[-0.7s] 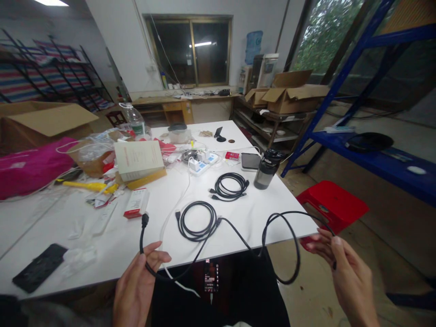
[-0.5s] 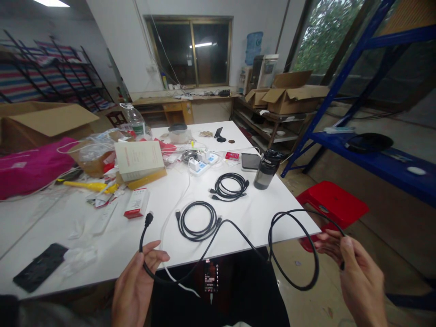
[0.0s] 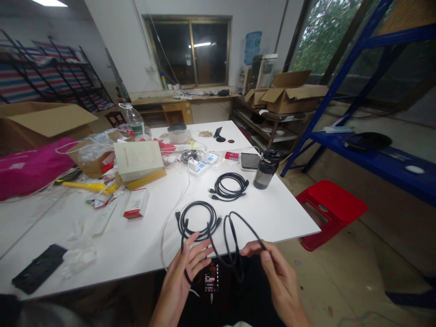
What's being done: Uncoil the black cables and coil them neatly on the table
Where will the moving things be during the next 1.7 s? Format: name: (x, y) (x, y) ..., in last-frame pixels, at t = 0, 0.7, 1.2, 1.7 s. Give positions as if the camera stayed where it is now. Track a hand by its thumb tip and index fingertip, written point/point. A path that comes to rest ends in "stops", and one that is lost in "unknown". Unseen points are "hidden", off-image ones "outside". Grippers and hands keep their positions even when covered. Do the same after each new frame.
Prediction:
black cable: (221, 250) (200, 223) (196, 218) (197, 216)
left hand: (186, 243)/(198, 234) (176, 216)/(189, 220) (186, 221)/(173, 209) (200, 233)/(200, 225)
right hand: (263, 253)/(249, 250) (209, 248)/(198, 241) (203, 239)/(200, 230) (203, 238)/(206, 217)

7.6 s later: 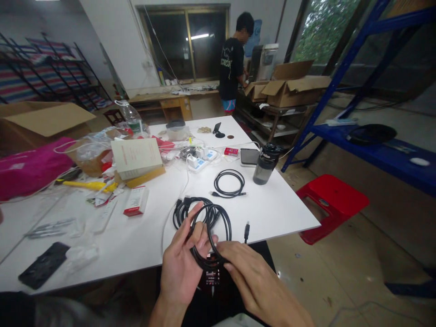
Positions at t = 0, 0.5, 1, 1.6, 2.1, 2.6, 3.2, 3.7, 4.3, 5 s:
black cable: (210, 234) (197, 208) (197, 209) (197, 204) (200, 203) (201, 202) (200, 202) (200, 204) (199, 207) (199, 207)
black cable: (229, 183) (229, 183) (229, 183) (229, 183) (229, 183) (230, 181) (234, 181) (257, 210) (224, 233) (245, 236)
left hand: (192, 217)/(199, 204) (187, 202)/(180, 194) (187, 210)/(182, 202) (197, 222)/(201, 213) (207, 224)/(208, 214) (207, 223)/(207, 211) (207, 223)/(206, 211) (208, 225)/(205, 211) (216, 242)/(220, 237) (117, 243)/(121, 234)
right hand: (229, 272)/(214, 255) (199, 230)/(197, 224) (194, 241)/(199, 224) (206, 226)/(201, 222) (220, 198)/(221, 187) (223, 194)/(229, 193) (225, 191)/(232, 193) (264, 213)/(264, 225) (238, 245)/(228, 242) (394, 230)/(381, 233)

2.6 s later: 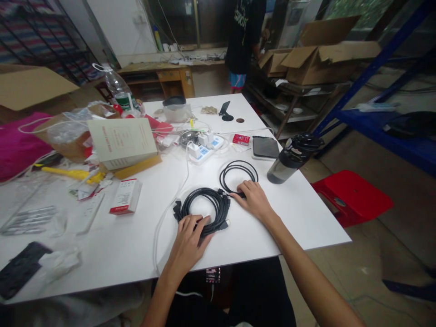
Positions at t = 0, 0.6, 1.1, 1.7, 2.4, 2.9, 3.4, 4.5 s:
black cable: (204, 209) (203, 210) (203, 213) (201, 221) (201, 221) (201, 221) (201, 221) hidden
black cable: (239, 178) (244, 179) (281, 228) (238, 267) (275, 290) (232, 266) (214, 282) (205, 208)
left hand: (210, 232)/(211, 218) (210, 232)/(210, 218) (211, 236)/(208, 219) (227, 289)/(232, 272) (70, 292)/(87, 264) (140, 275)/(152, 255) (205, 279)/(221, 254) (193, 215)/(178, 202)
right hand: (231, 194)/(237, 192) (233, 192)/(242, 193) (297, 240)/(291, 252) (261, 297)/(243, 282) outside (327, 275)/(307, 261) outside (202, 239)/(203, 225)

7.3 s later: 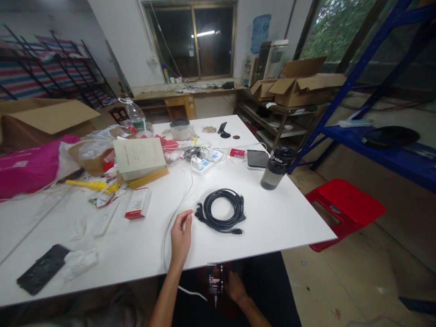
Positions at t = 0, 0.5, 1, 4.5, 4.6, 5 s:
black cable: (223, 209) (223, 209) (223, 209) (228, 198) (227, 198) (226, 192)
left hand: (190, 215)/(192, 213) (191, 215)/(192, 213) (191, 215)/(192, 212) (237, 216)/(238, 208) (235, 214)/(237, 209) (223, 191)/(225, 190)

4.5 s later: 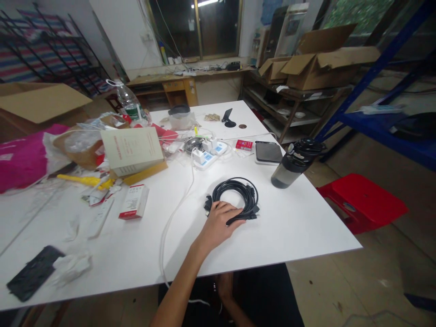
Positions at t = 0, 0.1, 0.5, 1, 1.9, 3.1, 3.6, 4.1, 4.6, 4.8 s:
black cable: (234, 199) (233, 199) (233, 194) (202, 177) (238, 230) (168, 191) (185, 174) (200, 204) (198, 228) (187, 250)
left hand: (245, 221)/(247, 211) (243, 219)/(246, 214) (230, 195)/(233, 193) (187, 199)/(189, 196) (213, 245)/(215, 242) outside/(0, 276) (101, 225)/(108, 216) outside/(13, 239) (128, 240)/(140, 233) (171, 250)/(177, 232)

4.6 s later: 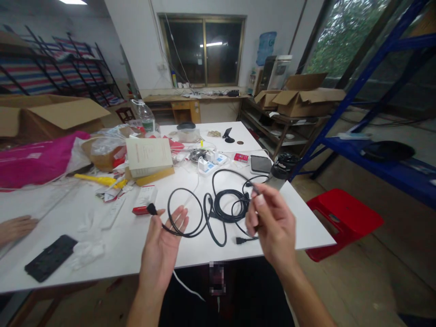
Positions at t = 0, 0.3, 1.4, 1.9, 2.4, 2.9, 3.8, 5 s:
black cable: (245, 227) (245, 227) (245, 227) (245, 227) (245, 227) (245, 227) (245, 227) (269, 202)
black cable: (208, 207) (198, 226) (209, 234) (201, 229) (200, 230) (201, 230) (200, 225) (198, 226)
left hand: (159, 212)/(164, 212) (190, 218)/(191, 212) (228, 237)/(226, 219) (215, 243)/(216, 233) (213, 246)/(213, 236) (196, 249)/(201, 243) (220, 240)/(227, 231) (268, 189)/(259, 167)
right hand: (255, 198)/(253, 185) (211, 235)/(205, 227) (224, 265)/(227, 268) (226, 283)/(221, 271) unknown

